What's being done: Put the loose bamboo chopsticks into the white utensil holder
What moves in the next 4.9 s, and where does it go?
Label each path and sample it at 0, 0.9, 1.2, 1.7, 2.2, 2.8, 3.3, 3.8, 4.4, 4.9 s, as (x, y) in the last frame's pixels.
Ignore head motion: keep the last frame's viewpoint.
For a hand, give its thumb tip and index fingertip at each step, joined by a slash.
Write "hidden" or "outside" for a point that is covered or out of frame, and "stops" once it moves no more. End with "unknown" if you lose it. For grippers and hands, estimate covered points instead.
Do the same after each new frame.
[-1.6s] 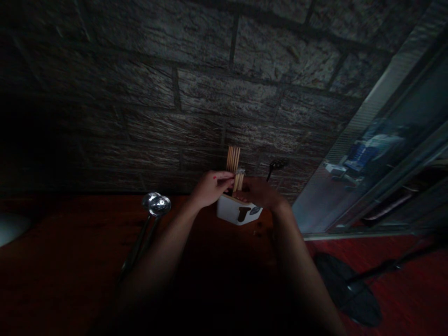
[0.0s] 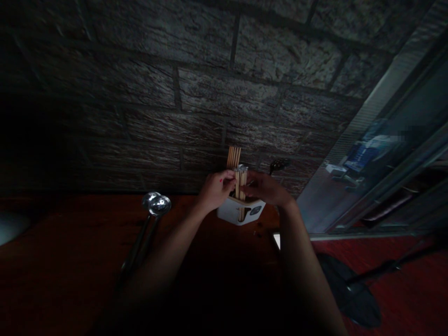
left hand: (236, 181)/(240, 178) (239, 184)/(242, 180) (238, 182)/(240, 181) (239, 185)/(240, 179) (238, 188)/(239, 180) (239, 186)/(240, 172) (242, 191)/(240, 170) (243, 188)/(242, 173) (240, 183)/(240, 172) (239, 185)/(237, 170)
right hand: (240, 189)/(238, 183) (240, 193)/(236, 191) (239, 199)/(234, 196) (240, 199)/(236, 193) (239, 193)/(236, 190) (235, 194)/(233, 194) (250, 192)/(246, 191) (242, 193)/(240, 192) (237, 193)/(233, 193) (240, 194)/(235, 192)

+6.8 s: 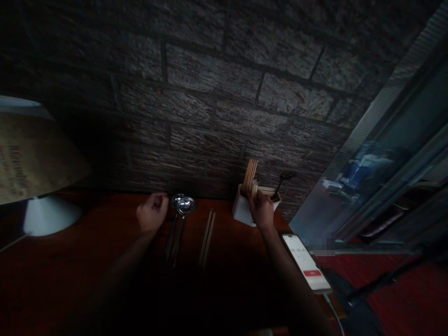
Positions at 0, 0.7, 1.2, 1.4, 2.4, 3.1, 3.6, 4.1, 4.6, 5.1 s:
pair of bamboo chopsticks: (209, 239) (209, 239) (209, 239) (209, 239) (209, 239) (220, 238) (223, 237) (222, 237) (217, 233) (219, 232)
pair of bamboo chopsticks: (205, 238) (205, 238) (205, 238) (205, 238) (205, 238) (218, 239) (221, 236) (220, 235) (214, 230) (211, 226)
left hand: (166, 197)/(164, 196) (164, 199)/(162, 198) (166, 199)/(165, 197) (166, 199)/(165, 198) (176, 199)/(177, 199) (201, 215)/(200, 214) (210, 224)/(212, 224) (216, 222)/(217, 228) (216, 221)/(214, 216) (216, 220)/(215, 220)
right hand: (251, 194)/(253, 195) (252, 200)/(258, 192) (251, 202)/(258, 192) (250, 201)/(258, 193) (228, 215)/(230, 209) (218, 235)/(215, 237) (223, 240)/(220, 238) (220, 233)/(214, 232) (214, 233)/(209, 233) (217, 229)/(212, 228)

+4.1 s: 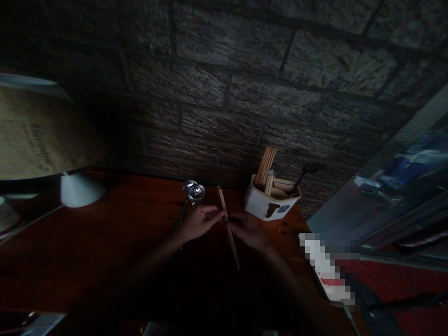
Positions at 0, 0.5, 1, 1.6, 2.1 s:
pair of bamboo chopsticks: (227, 227) (221, 220) (219, 216) (219, 214) (214, 211)
left hand: (224, 213)/(224, 220) (223, 212)/(222, 207) (223, 211)/(222, 211) (223, 210)/(221, 207) (216, 202)/(217, 192)
right hand: (227, 225)/(221, 223) (220, 225)/(216, 223) (223, 221)/(219, 219) (224, 221)/(232, 215) (230, 211)/(226, 210)

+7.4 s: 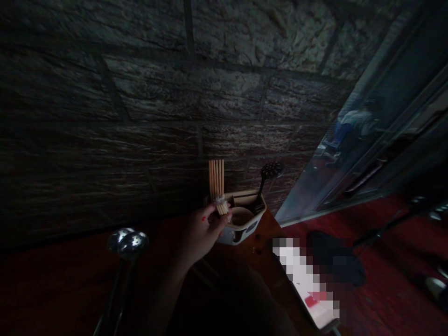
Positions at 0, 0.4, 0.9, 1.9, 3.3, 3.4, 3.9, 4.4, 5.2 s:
pair of bamboo chopsticks: hidden hidden hidden (234, 194) (253, 196) (254, 195) (255, 201) (251, 201) (250, 200)
right hand: (219, 280)/(218, 265) (241, 293)/(238, 280) unknown

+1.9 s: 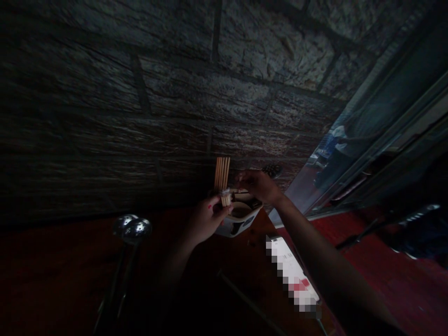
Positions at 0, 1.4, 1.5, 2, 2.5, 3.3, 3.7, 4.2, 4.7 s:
pair of bamboo chopsticks: (238, 189) (254, 192) (255, 191) (255, 197) (252, 196) (259, 188) (237, 196) hidden hidden
black slotted spoon: (267, 174) (267, 174) (267, 174) (267, 174) (267, 174) (267, 174) (267, 174) (263, 184) (306, 141)
right hand: (238, 183)/(236, 180) (258, 194)/(255, 191) (260, 192)/(258, 184) (259, 187)/(256, 180) (258, 186)/(254, 186) (285, 165)/(283, 156) (244, 197)/(237, 186) (257, 186)/(260, 189) (292, 142)/(296, 152)

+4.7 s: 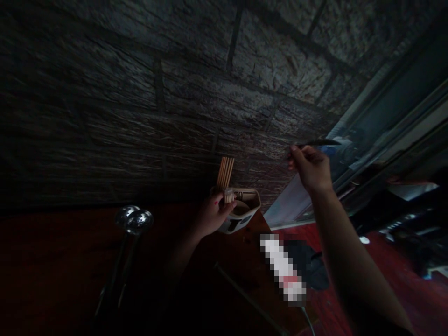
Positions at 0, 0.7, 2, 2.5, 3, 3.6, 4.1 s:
black slotted spoon: (302, 147) (270, 171) (259, 184) stops
right hand: (291, 148)/(293, 157) (265, 164)/(272, 173) (240, 193)/(238, 189) (239, 195)/(240, 196) (245, 190)/(242, 187) (264, 170)/(262, 171) (264, 173)/(261, 173)

